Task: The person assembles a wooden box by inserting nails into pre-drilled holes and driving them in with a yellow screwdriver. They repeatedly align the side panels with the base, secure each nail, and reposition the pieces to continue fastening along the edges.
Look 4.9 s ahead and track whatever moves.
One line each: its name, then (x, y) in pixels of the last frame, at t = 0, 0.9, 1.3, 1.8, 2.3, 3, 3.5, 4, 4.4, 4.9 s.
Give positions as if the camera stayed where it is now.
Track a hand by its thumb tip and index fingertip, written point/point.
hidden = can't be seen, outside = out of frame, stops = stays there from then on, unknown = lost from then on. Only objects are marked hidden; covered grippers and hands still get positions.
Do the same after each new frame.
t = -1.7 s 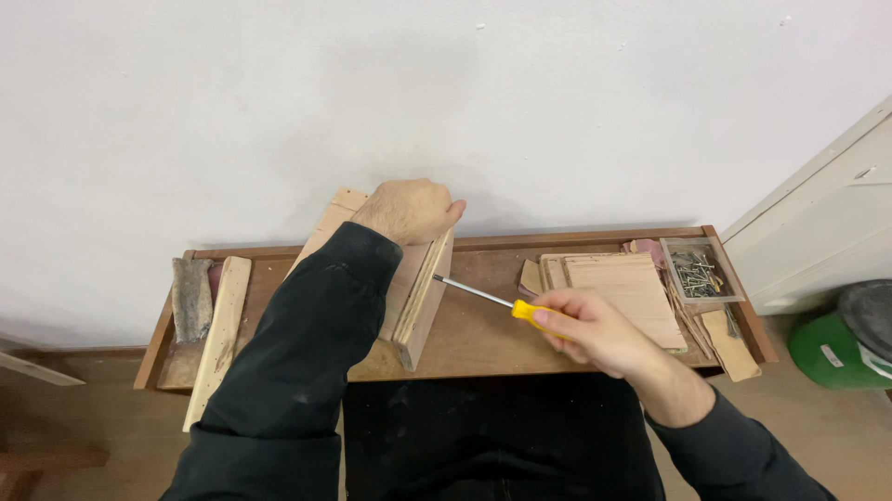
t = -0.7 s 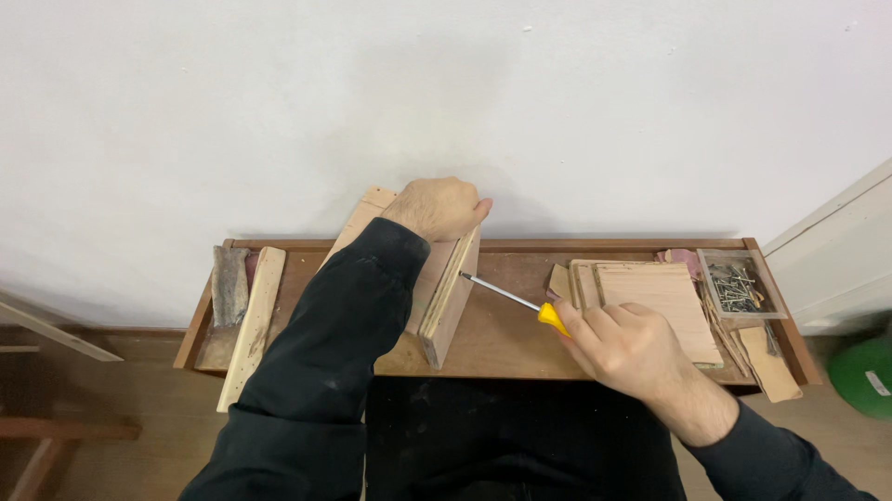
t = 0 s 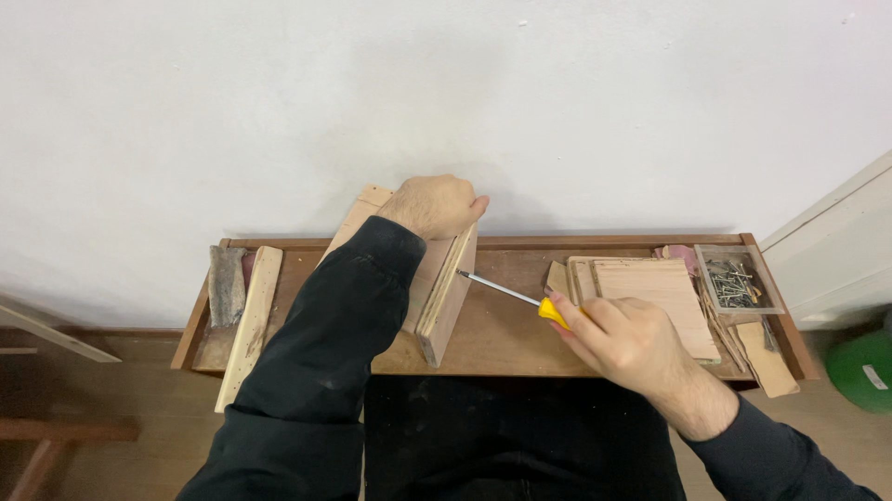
right hand: (562, 323)/(552, 301) (561, 305)/(553, 325) (562, 321)/(557, 293) (560, 316)/(558, 289) (566, 324)/(561, 289) (565, 330)/(563, 306) (565, 331)/(569, 309) (572, 331)/(573, 302) (574, 328)/(577, 297) (569, 323)/(570, 301)

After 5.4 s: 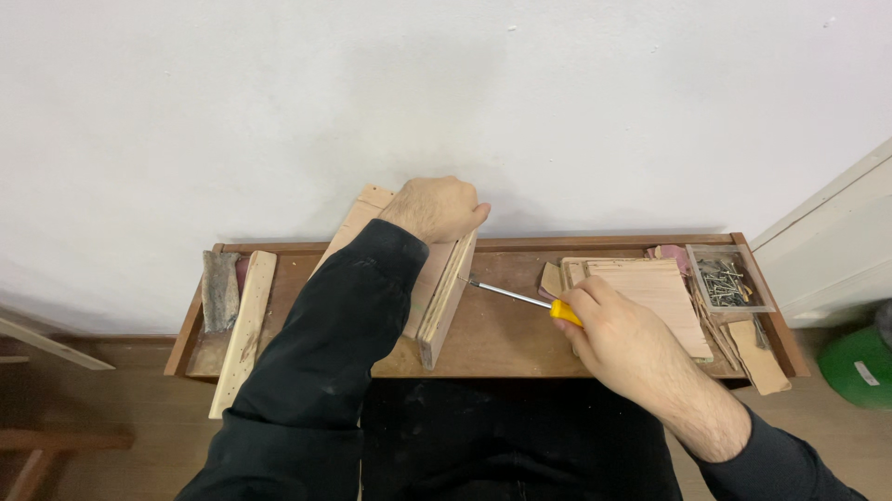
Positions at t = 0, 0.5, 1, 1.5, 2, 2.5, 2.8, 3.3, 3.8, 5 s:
yellow-handled screwdriver: (556, 308) (558, 311) (563, 312) (532, 324) (524, 320) (515, 315) (509, 312) (509, 312) (512, 310) (528, 357)
small plywood panel with drilled holes: (403, 260) (402, 264) (405, 265) (384, 265) (395, 264) (407, 265) (391, 266) (394, 268) (380, 263) (393, 265)
left hand: (483, 199)/(454, 228) (482, 200)/(454, 224) (485, 202)/(455, 227) (463, 197)/(439, 223) (471, 197)/(446, 223) (489, 201)/(460, 228) (474, 198)/(445, 221) (477, 199)/(447, 224) (459, 194)/(432, 218) (464, 197)/(442, 221)
right hand: (563, 326)/(565, 303) (558, 324)/(575, 318) (561, 325)/(579, 309) (534, 334)/(547, 330) (484, 276)/(487, 290) (493, 288)/(492, 283) (656, 265)/(655, 260) (619, 303)/(628, 288) (520, 328)/(532, 318) (545, 364)/(537, 355)

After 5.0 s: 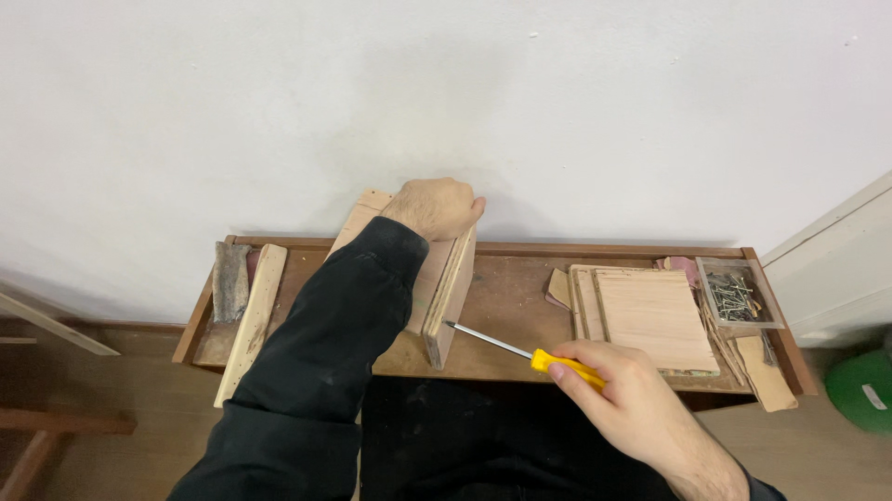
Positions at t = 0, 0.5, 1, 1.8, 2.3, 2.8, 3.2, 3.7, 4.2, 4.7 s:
yellow-handled screwdriver: (538, 359) (531, 351) (533, 355) (540, 337) (548, 350) (545, 359) (548, 354) (549, 350) (547, 342) (547, 350)
right hand: (554, 368)/(546, 358) (547, 348)/(540, 374) (553, 357)/(582, 392) (562, 357)/(558, 317) (558, 365)/(568, 349) (556, 375)/(557, 361) (556, 366)/(556, 350) (556, 367)/(567, 349) (554, 355)/(555, 323) (550, 357)/(561, 348)

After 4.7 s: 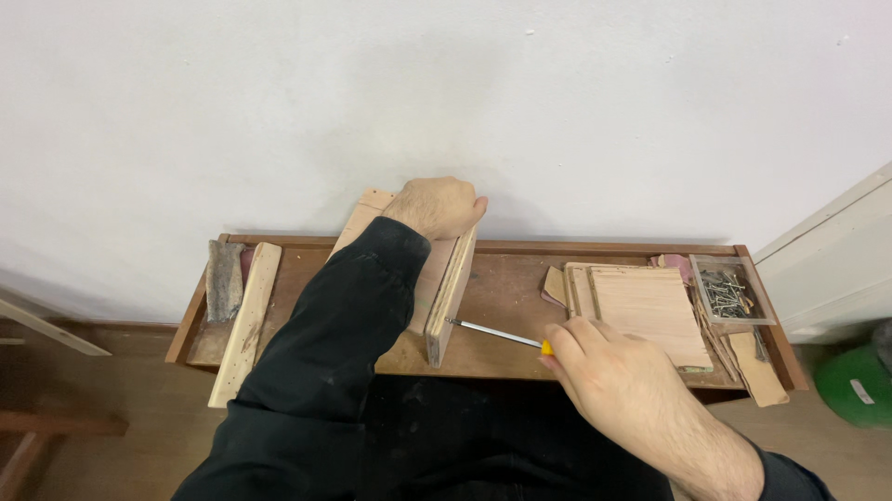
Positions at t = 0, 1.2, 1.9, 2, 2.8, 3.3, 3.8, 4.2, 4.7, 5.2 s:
yellow-handled screwdriver: (545, 347) (557, 342) (556, 344) (557, 346) (558, 346) (554, 345) (552, 347) (551, 329) (529, 306) (532, 301)
right hand: (547, 354)/(558, 345) (555, 349)/(576, 352) (607, 346)/(581, 349) (568, 349)/(570, 334) (581, 351)/(568, 341) (550, 359)/(556, 327) (552, 356)/(563, 337) (545, 332)/(564, 333) (524, 313)/(538, 312) (462, 326)/(464, 327)

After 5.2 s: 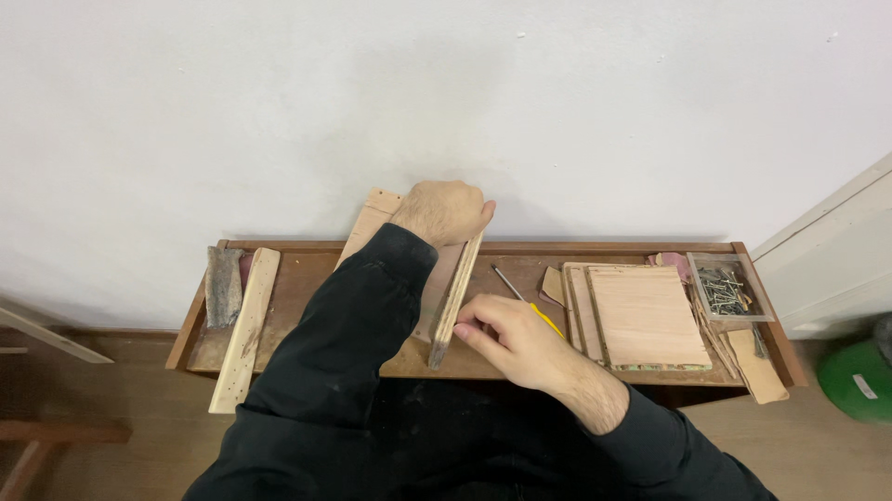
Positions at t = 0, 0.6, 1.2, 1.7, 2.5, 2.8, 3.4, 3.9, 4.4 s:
small plywood panel with drilled holes: (413, 264) (390, 266) (386, 266) (377, 268) (390, 290) (398, 313) (425, 350) (466, 362) (658, 307)
square plywood panel with drilled holes: (457, 295) (446, 295) (444, 293) (442, 281) (434, 359) (446, 254) (443, 274) (444, 290) (442, 296)
left hand: (490, 200)/(461, 227) (480, 203)/(448, 224) (473, 196)/(441, 225) (460, 183)/(420, 221) (493, 186)/(426, 230) (471, 209)/(408, 239) (430, 318)/(412, 318) (446, 283)/(470, 267) (452, 300)/(459, 273)
right hand: (458, 329)/(460, 330) (674, 291)/(675, 292) (499, 345)/(492, 296) (427, 358)/(422, 299) (428, 323)/(425, 313) (441, 326)/(424, 314) (458, 343)/(437, 317) (499, 364)/(475, 349) (704, 313)/(694, 312)

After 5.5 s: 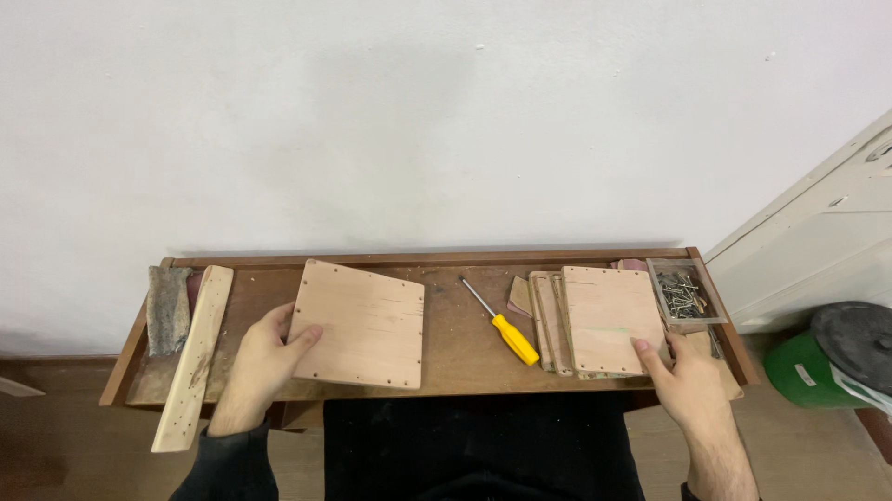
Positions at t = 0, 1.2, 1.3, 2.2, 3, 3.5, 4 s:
small plywood panel with drilled holes: (616, 320) (599, 321) (599, 321) (573, 308) (322, 327) (290, 323) (264, 311)
square plywood panel with drilled holes: (358, 326) (414, 335) stops
stack of plywood panels: (596, 326) (599, 321) (600, 321) (585, 302) (255, 338) (209, 332) (202, 332)
left hand: (318, 323)/(293, 297) (568, 339)/(530, 315) (578, 340)/(536, 310) (547, 326)/(493, 268) (300, 348)/(283, 333) (280, 338)/(257, 333) (259, 353)/(229, 328)
right hand: (641, 339)/(663, 334) (614, 324)/(636, 319) (613, 321)/(634, 318) (604, 323)/(627, 287) (341, 327)/(363, 286) (303, 333)/(330, 289) (291, 336)/(311, 287)

